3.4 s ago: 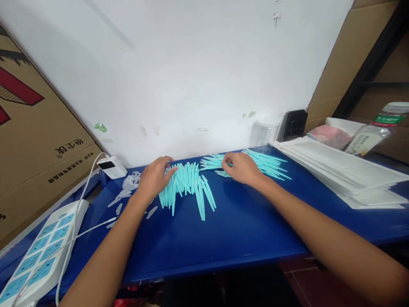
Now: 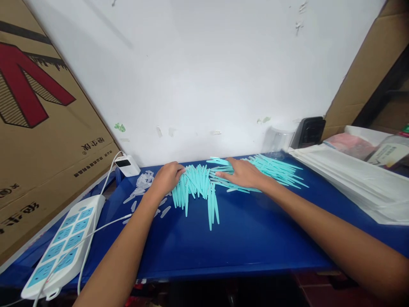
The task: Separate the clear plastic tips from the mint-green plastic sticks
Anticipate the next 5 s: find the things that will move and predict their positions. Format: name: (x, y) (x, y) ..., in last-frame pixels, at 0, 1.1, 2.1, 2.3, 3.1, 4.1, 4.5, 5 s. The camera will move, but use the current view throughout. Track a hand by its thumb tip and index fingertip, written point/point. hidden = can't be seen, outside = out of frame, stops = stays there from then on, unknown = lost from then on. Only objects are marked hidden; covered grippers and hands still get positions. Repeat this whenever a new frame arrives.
mint-green plastic stick: (220, 162) (219, 162) (231, 175) (235, 168) (230, 194) (233, 203) (233, 196) (261, 177)
right hand: (217, 174)/(225, 163) (216, 170)/(218, 158) (238, 175)/(241, 175) (242, 170)/(247, 173) (237, 203)/(233, 187) (244, 204)/(248, 203) (247, 198)/(251, 198) (253, 179)/(265, 179)

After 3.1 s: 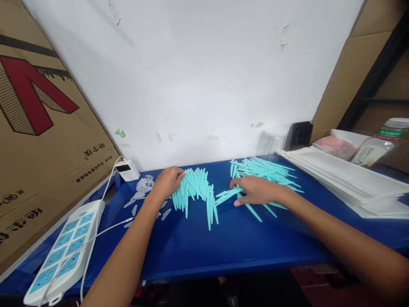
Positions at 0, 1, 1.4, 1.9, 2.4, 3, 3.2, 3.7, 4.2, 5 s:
mint-green plastic stick: (229, 195) (231, 204) (231, 198) (257, 178) (245, 198) (226, 169) (223, 175) (224, 177) (222, 180) (250, 161)
clear plastic tip: (184, 173) (185, 172) (185, 173) (186, 173) (186, 174) (197, 178) (202, 180) (205, 181) (209, 182) hidden
left hand: (186, 173)/(185, 178) (185, 173)/(185, 176) (186, 173)/(186, 177) (187, 174)/(187, 177) (187, 174)/(186, 178) (198, 177)/(195, 187) (203, 179)/(203, 186) (206, 179)/(205, 188) (210, 182)/(208, 191) (174, 181)/(169, 184)
right hand: (236, 204)/(231, 189) (242, 204)/(246, 204) (244, 199)/(248, 198) (250, 180)/(261, 180) (255, 199)/(258, 200) (230, 170)/(231, 177) (228, 175)/(229, 183) (229, 176)/(229, 182) (228, 180)/(227, 186) (248, 162)/(251, 167)

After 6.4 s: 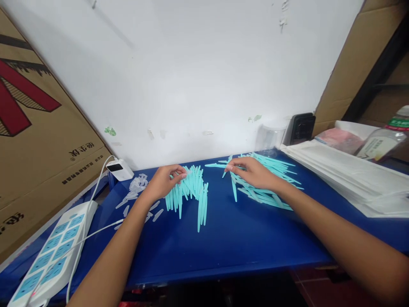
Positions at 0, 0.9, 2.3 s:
clear plastic tip: (187, 173) (198, 174) (198, 171)
left hand: (188, 175)/(187, 176) (196, 175)/(197, 175) (195, 169)/(194, 169)

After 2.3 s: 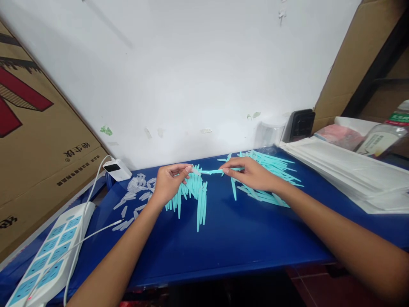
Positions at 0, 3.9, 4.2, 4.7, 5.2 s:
left hand: (192, 168)/(192, 168) (193, 190)/(204, 191) (160, 170)/(155, 179) (160, 166)/(160, 170) (157, 173)/(156, 172)

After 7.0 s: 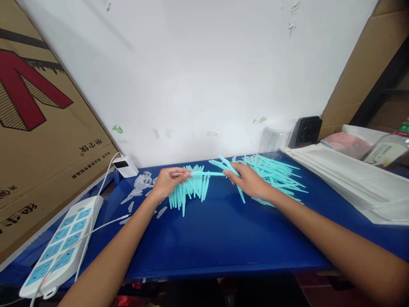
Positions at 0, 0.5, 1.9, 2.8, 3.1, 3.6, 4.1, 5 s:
bunch of mint-green plastic sticks: (224, 169) (223, 170) (243, 156) (225, 169) (222, 174) (221, 177) (218, 180) (259, 155)
clear plastic tip: hidden hidden (164, 188) (191, 173) (197, 177) (202, 181) (206, 184) hidden
left hand: (190, 175)/(190, 173) (193, 176)/(192, 175) (166, 191)/(162, 189) (189, 174)/(186, 173) (194, 179)/(192, 178) (200, 184)/(199, 181) (204, 188)/(204, 185) (162, 178)/(161, 177)
right hand: (224, 171)/(232, 180) (224, 172)/(233, 182) (242, 159)/(250, 166) (225, 172)/(230, 183) (222, 178)/(230, 188) (220, 180)/(227, 190) (218, 185)/(227, 193) (261, 158)/(264, 161)

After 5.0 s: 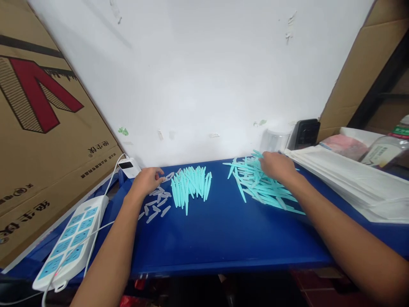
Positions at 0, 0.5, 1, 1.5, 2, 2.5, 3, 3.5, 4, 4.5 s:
bunch of mint-green plastic sticks: (259, 156) (253, 152) (235, 163) (225, 177) (222, 185) (224, 176) (261, 157) (254, 155) hidden hidden
clear plastic tip: hidden (168, 177) (179, 170) (205, 179) (211, 186) (213, 176) hidden hidden hidden hidden
left hand: (166, 178)/(164, 177) (168, 180)/(165, 181) (180, 169)/(179, 170) (201, 180)/(202, 178) (209, 187)/(209, 187) (204, 179)/(204, 179) (159, 173)/(157, 172) (176, 173)/(181, 169) (166, 176)/(173, 172) (166, 175)/(168, 175)
right hand: (262, 159)/(265, 162) (254, 156)/(258, 160) (232, 163)/(233, 174) (226, 180)/(222, 183) (222, 189)/(215, 187) (227, 176)/(225, 180) (262, 159)/(262, 163) (258, 157)/(260, 160) (253, 163)/(255, 162) (245, 165)/(246, 163)

